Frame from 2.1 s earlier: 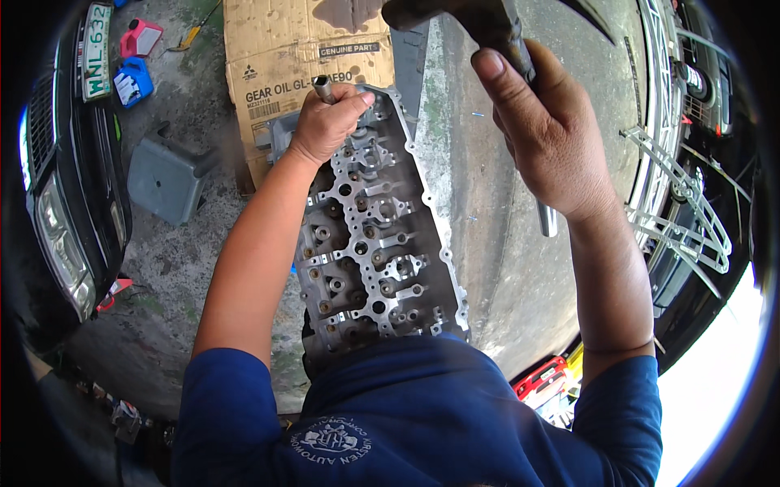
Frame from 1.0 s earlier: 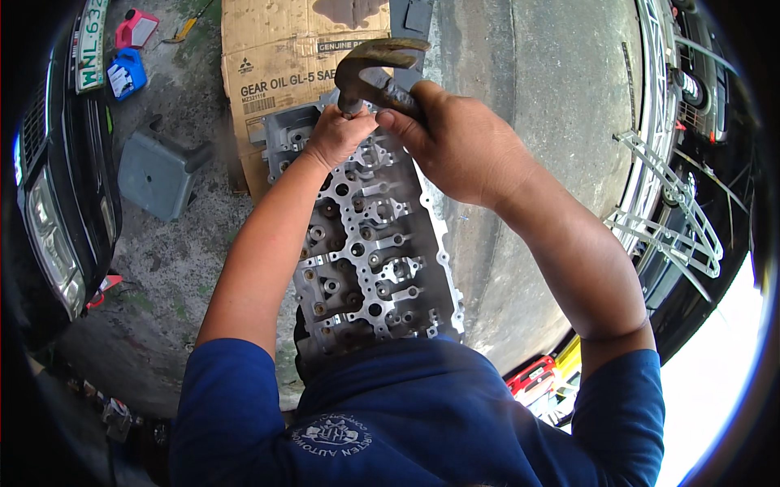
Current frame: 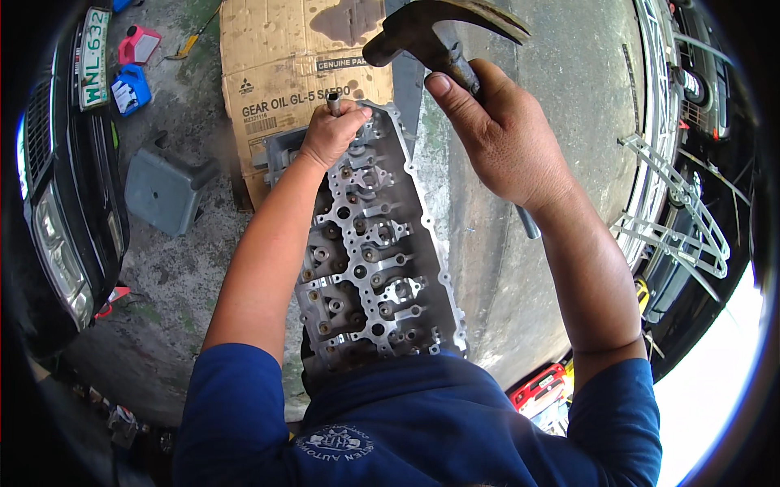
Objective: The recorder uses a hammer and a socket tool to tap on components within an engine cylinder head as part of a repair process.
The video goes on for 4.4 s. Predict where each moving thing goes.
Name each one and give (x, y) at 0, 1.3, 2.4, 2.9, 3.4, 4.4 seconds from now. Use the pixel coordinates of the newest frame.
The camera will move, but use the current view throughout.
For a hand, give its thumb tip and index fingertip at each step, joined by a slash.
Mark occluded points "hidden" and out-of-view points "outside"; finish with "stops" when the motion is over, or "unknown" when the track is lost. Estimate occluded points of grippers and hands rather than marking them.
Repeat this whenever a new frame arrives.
claw hammer with metal handle: (458, 68) (373, 54) (449, 100) (371, 50) (531, 250) (502, 301)
long steel socket tool: (334, 105) (346, 106) (324, 105) (339, 102) (220, 222) (262, 348)
aluminium engine cylinder head: (368, 250) (368, 250) (368, 250) (368, 250) (368, 250) (364, 275)
left hand: (367, 112)/(348, 131) (366, 112)/(351, 127) (357, 105)/(340, 126) (366, 106)/(350, 126) (258, 222)/(248, 247) (293, 346)/(287, 340)
right hand: (437, 81)/(463, 106) (375, 51)/(390, 63) (439, 120)/(469, 133) (363, 54)/(400, 56) (493, 286)/(524, 258) (465, 316)/(499, 275)

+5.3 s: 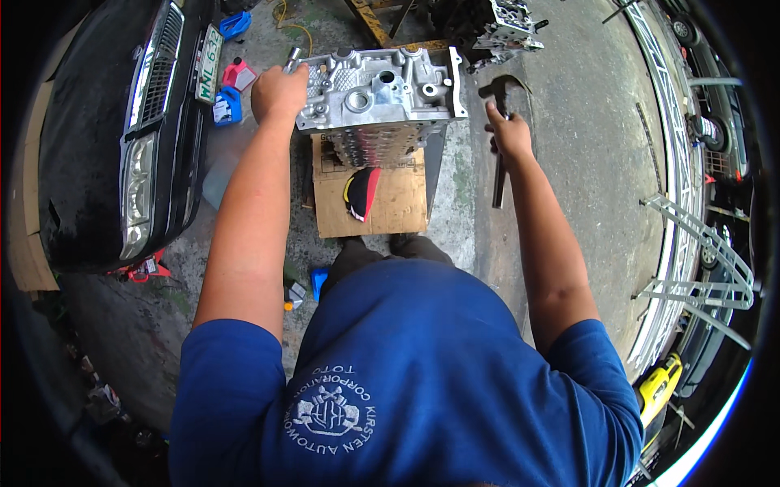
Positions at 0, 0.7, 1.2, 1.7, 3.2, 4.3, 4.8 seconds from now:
claw hammer with metal handle: (502, 116) (482, 248) (465, 311) hidden hidden (421, 343) (424, 339)
long steel socket tool: (291, 61) (287, 41) (279, 47) (259, 60) (260, 87) (265, 89) (268, 96)
aluminium engine cylinder head: (378, 107) (367, 95) (365, 96) (364, 94) (373, 107) (380, 113) (384, 115)
left hand: (306, 66)/(288, 78) (298, 48)/(280, 57) (292, 52)/(270, 61) (290, 58)/(274, 71) (290, 57)/(282, 66) stops
right hand: (486, 108)/(494, 127) (445, 337)/(454, 335) (447, 329)/(456, 331) (459, 347)/(464, 346) (410, 349)/(413, 350) (406, 355)/(411, 360) (410, 351)/(416, 355)

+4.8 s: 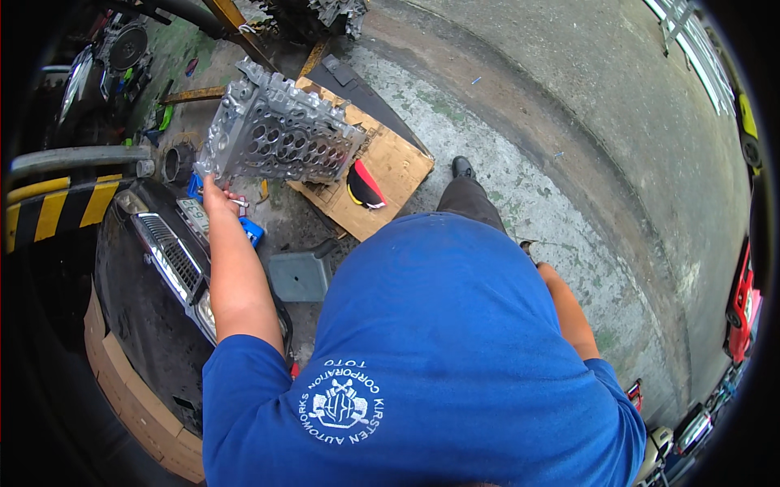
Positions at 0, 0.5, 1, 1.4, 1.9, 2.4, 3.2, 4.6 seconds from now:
claw hammer with metal handle: (528, 251) (525, 150) (506, 48) (469, 76) (371, 23) (236, 138) (548, 248) (367, 278)
long steel socket tool: (228, 198) (241, 211) (252, 217) (248, 206) (224, 221) (221, 167) hidden hidden
aluminium engine cylinder head: (282, 131) (253, 125) (234, 110) (227, 125) (196, 137) (196, 137) (283, 136) (275, 139)
left hand: (211, 171)/(217, 178) (224, 188)/(231, 195) (240, 193)/(247, 203) (245, 184)/(249, 188) (219, 195)/(231, 204) (183, 167)/(191, 167) (528, 235)/(526, 240) (355, 255)/(355, 261)
right hand: (524, 273)/(535, 272) (551, 203)/(559, 201) (510, 62)/(520, 59) (473, 86)/(483, 84) (374, 38)/(376, 31) (229, 154)/(201, 162) (239, 121)/(233, 104) (238, 113)/(249, 93)

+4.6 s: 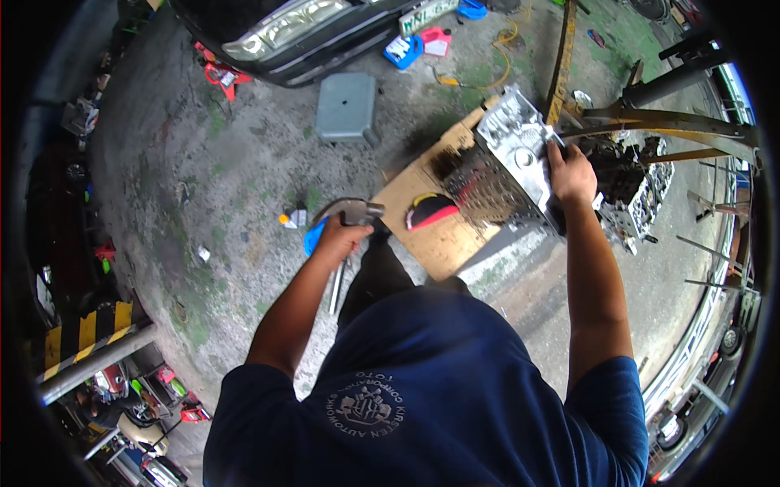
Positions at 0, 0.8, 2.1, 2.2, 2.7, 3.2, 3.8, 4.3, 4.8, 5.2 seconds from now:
claw hammer with metal handle: (345, 237) (355, 187) (372, 262) (372, 264) (369, 277) (364, 244) (366, 126) (500, 119) (596, 264) (613, 242)
long steel socket tool: hidden (359, 204) (384, 275) (386, 278) (389, 282) (383, 254) (368, 165) (502, 147) (536, 188) (516, 216)
aluminium engine cylinder head: (509, 168) (471, 211) (457, 217) (456, 217) (449, 220) (470, 208) (458, 225) (462, 243) stops
left hand: (370, 229)/(363, 224) (377, 158)/(377, 162) (373, 226)/(373, 225) (377, 228)/(376, 227) (357, 244)/(360, 249) (359, 199)/(356, 201) (387, 104)/(376, 118) (528, 97)/(519, 110) (551, 191)/(525, 200) (531, 232)/(502, 229)
right hand: (552, 144)/(565, 153) (493, 203)/(515, 215) (493, 200)/(502, 211) (492, 202)/(500, 212) (487, 209)/(495, 215) (514, 191)/(518, 203) (491, 225)/(504, 240) (501, 211)/(529, 188) (584, 262)/(578, 263) (609, 236)/(599, 236)

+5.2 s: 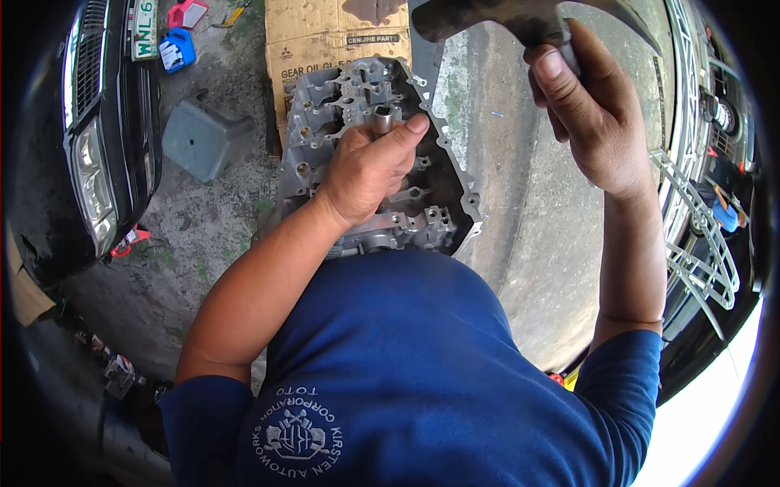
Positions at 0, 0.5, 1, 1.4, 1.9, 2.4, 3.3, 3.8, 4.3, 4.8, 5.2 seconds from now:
claw hammer with metal handle: (563, 51) (650, 76) (613, 78) (403, 3) (574, 69) (574, 89) (550, 22) (548, 64) (523, 49) (499, 36) (520, 50)
long steel socket tool: (381, 124) (381, 117) (357, 96) (361, 103) (360, 110) (345, 87) (377, 96) (355, 66) (356, 80) (357, 83) (337, 61)
left hand: (421, 119)/(381, 158) (416, 108)/(386, 155) (399, 85)/(373, 136) (393, 93)/(376, 135) (389, 104)/(375, 143) (377, 77)/(358, 122) (404, 92)/(386, 126) (380, 64)/(364, 99) (382, 75)/(371, 106) (380, 77)/(369, 110) (359, 52)/(350, 86)

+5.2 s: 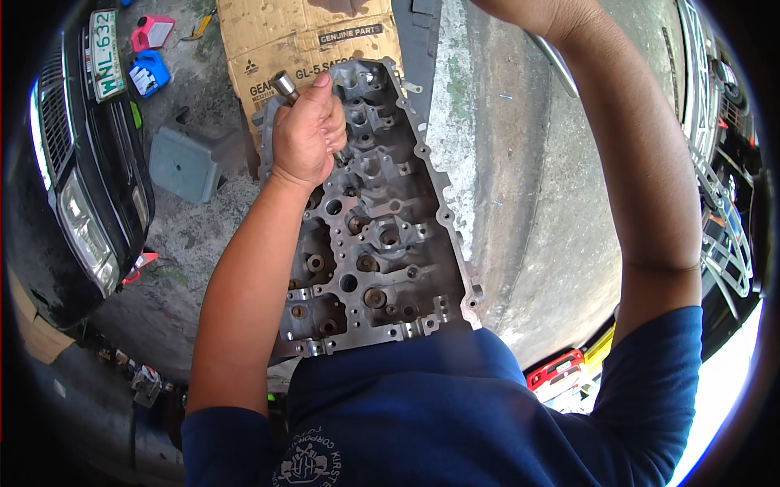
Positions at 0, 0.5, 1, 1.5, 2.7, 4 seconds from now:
claw hammer with metal handle: (555, 63) (522, 40) (468, 10) (525, 75) (525, 29) (325, 1)
long steel socket tool: (289, 91) (314, 95) (325, 92) (305, 74) (330, 96) (319, 80)
left hand: (316, 72)/(312, 120) (343, 82)/(331, 123) (351, 83)/(341, 123) (333, 60)/(325, 103) (359, 89)/(349, 128) (345, 69)/(334, 107)

